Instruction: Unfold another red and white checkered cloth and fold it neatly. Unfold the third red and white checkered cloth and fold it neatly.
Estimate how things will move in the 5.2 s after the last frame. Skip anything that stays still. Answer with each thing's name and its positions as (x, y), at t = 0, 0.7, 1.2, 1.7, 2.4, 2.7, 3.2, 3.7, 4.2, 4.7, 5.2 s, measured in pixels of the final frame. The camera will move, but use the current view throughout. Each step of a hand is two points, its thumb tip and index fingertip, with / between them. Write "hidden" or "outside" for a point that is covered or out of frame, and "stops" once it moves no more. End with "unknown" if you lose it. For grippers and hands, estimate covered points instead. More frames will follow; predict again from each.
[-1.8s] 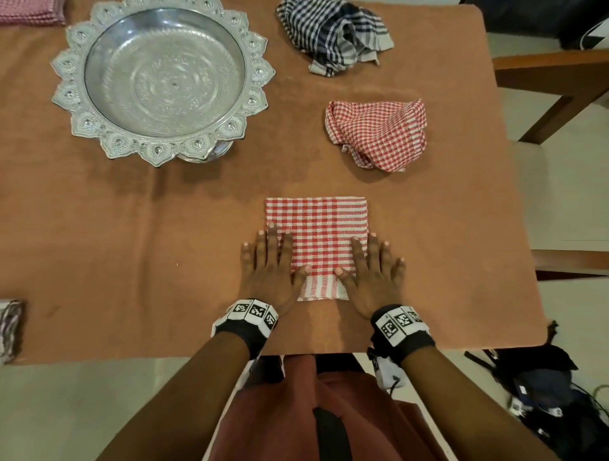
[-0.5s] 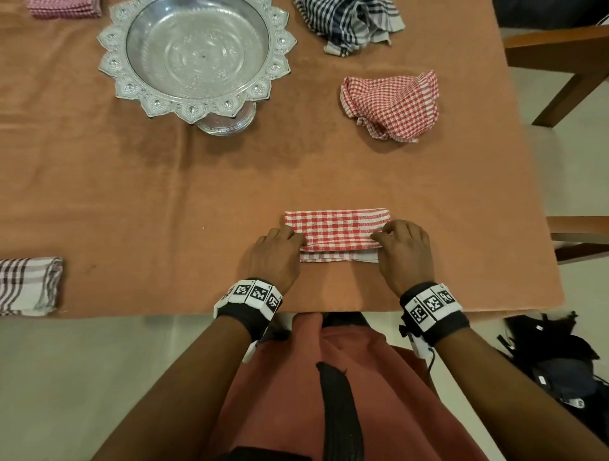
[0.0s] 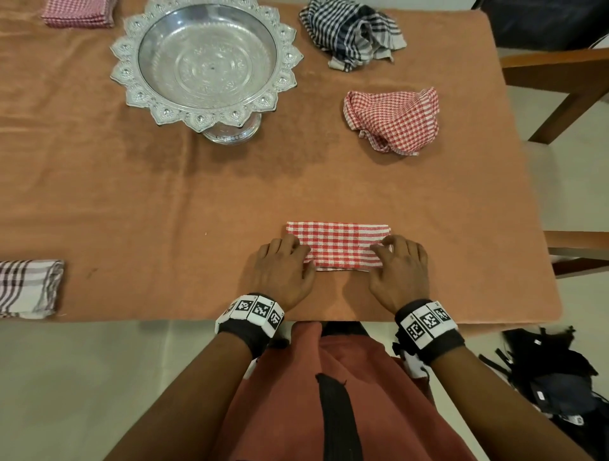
red and white checkered cloth with striped border: (339, 246) (354, 245) (338, 246) (342, 248) (341, 283) (343, 283) (349, 290) (346, 282) stops
red and white fine-checkered cloth: (393, 121) (393, 121) (393, 121) (393, 121) (393, 121) (393, 121) (393, 121) (393, 121) (414, 117) (490, 65) outside
left hand: (310, 262)/(305, 252) (326, 257)/(316, 217) (332, 254)/(311, 212) (306, 244)/(290, 223) (299, 293)/(291, 255) (305, 299)/(293, 261) (311, 274)/(306, 245) (412, 144)/(429, 117) (436, 90)/(427, 94) (479, 2)/outside outside
right hand: (376, 270)/(373, 254) (309, 242)/(317, 213) (349, 244)/(369, 221) (364, 237)/(377, 240) (374, 288)/(389, 254) (375, 290)/(395, 262) (401, 278)/(411, 262) (439, 145)/(442, 130) (440, 105)/(439, 107) outside outside

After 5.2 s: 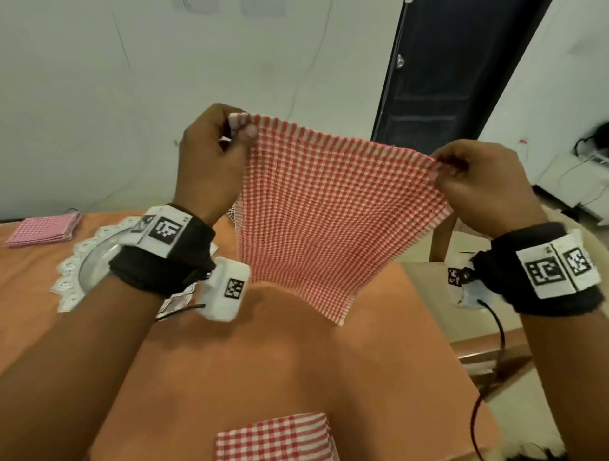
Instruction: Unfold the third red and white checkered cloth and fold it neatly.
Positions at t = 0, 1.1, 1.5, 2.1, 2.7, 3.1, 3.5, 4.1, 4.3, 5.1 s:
red and white fine-checkered cloth: (328, 211) hidden hidden (330, 272) (324, 277) (321, 279) (323, 280) (326, 312) (328, 311) (325, 306)

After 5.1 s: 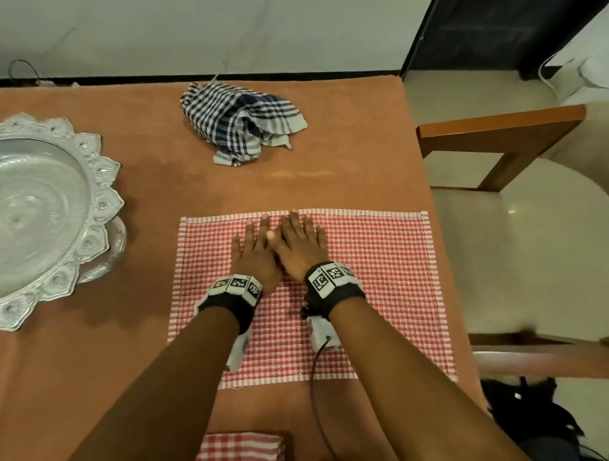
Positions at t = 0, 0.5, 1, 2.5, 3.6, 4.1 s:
red and white fine-checkered cloth: (306, 295) (312, 296) (307, 297) (304, 305) (300, 326) (330, 312)
left hand: (286, 256)/(278, 222) (230, 236)/(212, 215) (293, 280)/(278, 247) (245, 341)/(224, 305) (247, 364)/(249, 350) (341, 419)/(341, 407)
right hand: (270, 239)/(281, 216) (388, 238)/(409, 213) (289, 267)/(296, 239) (354, 347)/(373, 302) (220, 268)/(241, 271) (342, 245)/(353, 229)

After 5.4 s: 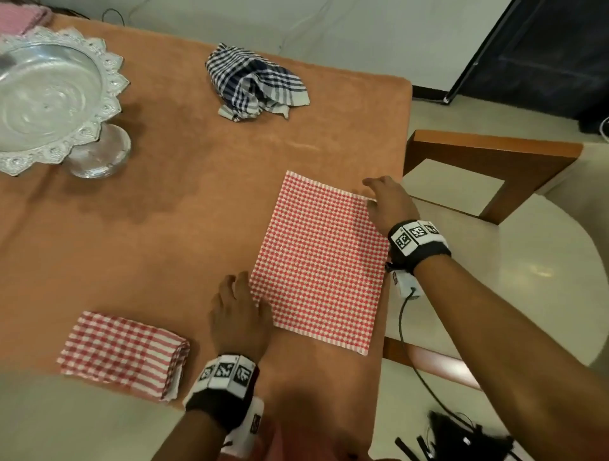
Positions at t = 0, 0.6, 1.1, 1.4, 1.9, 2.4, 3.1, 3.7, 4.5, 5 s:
red and white fine-checkered cloth: (322, 261) (300, 253) (224, 140) (192, 220) (260, 239) (263, 235) (266, 240) (263, 238) stops
left hand: (266, 300)/(247, 280) (219, 258)/(219, 262) (81, 94)/(99, 90) (57, 124)/(73, 114) (203, 163)/(204, 165) (267, 216)/(267, 184) (244, 200)/(241, 175) (229, 228)/(227, 201) (214, 269)/(218, 236) (195, 258)/(187, 237)
right hand: (362, 197)/(358, 179) (307, 158)/(306, 155) (402, 136)/(392, 115) (366, 190)/(364, 155) (341, 196)/(339, 188) (243, 189)/(259, 178) (324, 216)/(349, 198) (293, 243)/(318, 222) (278, 288)/(304, 264) (249, 265)/(262, 257)

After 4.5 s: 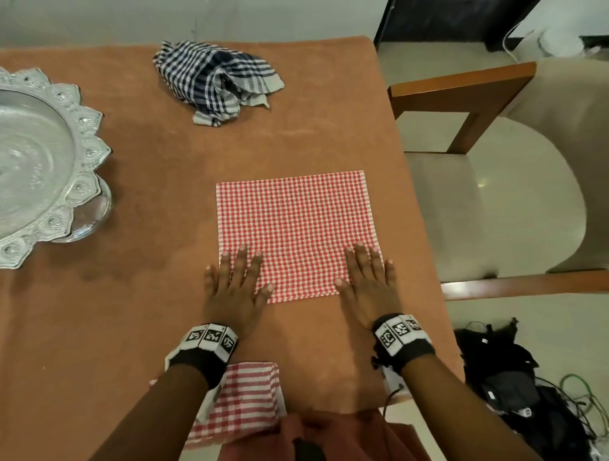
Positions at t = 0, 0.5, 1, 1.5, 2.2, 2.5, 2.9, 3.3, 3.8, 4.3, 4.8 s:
red and white fine-checkered cloth: (297, 236) (300, 237) (318, 239) (331, 234) (336, 232) (343, 232) (347, 235) (345, 231) (340, 233) (327, 241) (332, 241)
left hand: (270, 284)/(254, 251) (245, 281)/(224, 264) (283, 267)/(280, 256) (322, 209)/(323, 204) (328, 170)/(331, 171) (351, 161)/(353, 161) (359, 172)/(359, 163) (330, 220)/(315, 211) (327, 275)/(315, 282) (277, 232)/(250, 218) (288, 246)/(267, 215)
right hand: (337, 278)/(348, 247) (305, 268)/(307, 255) (310, 242)/(304, 262) (324, 261)/(332, 265) (323, 272)/(338, 280) (363, 267)/(368, 273) (379, 265)/(381, 272) (387, 245)/(387, 250) (349, 181)/(344, 172) (371, 251)/(376, 258) (382, 230)/(383, 228)

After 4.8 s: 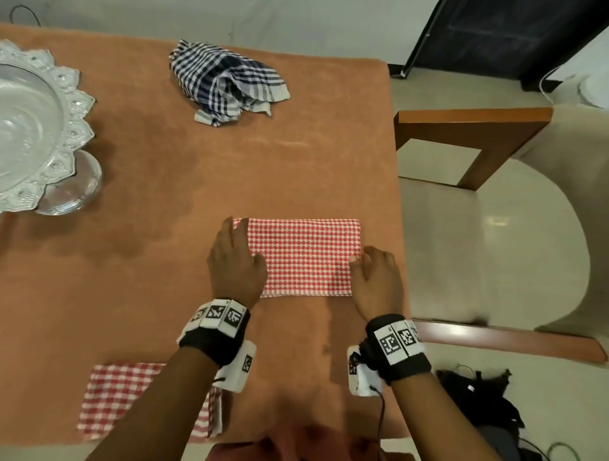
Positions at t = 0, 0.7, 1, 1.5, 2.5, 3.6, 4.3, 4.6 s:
red and white fine-checkered cloth: (303, 258) (291, 255) (296, 256) (297, 252) (298, 255) (329, 253) (327, 263) (343, 255)
left hand: (258, 255)/(243, 221) (284, 255)/(257, 215) (284, 256)/(252, 214) (283, 287)/(272, 252) (258, 258)/(249, 245) (316, 284)/(320, 257) (285, 250)/(283, 226) (322, 271)/(307, 231)
right hand: (355, 256)/(359, 253) (294, 247)/(307, 220) (323, 247)/(339, 221) (286, 287)/(299, 256) (290, 289)/(301, 265) (357, 269)/(354, 269) (328, 283)/(347, 257) (298, 253)/(299, 227)

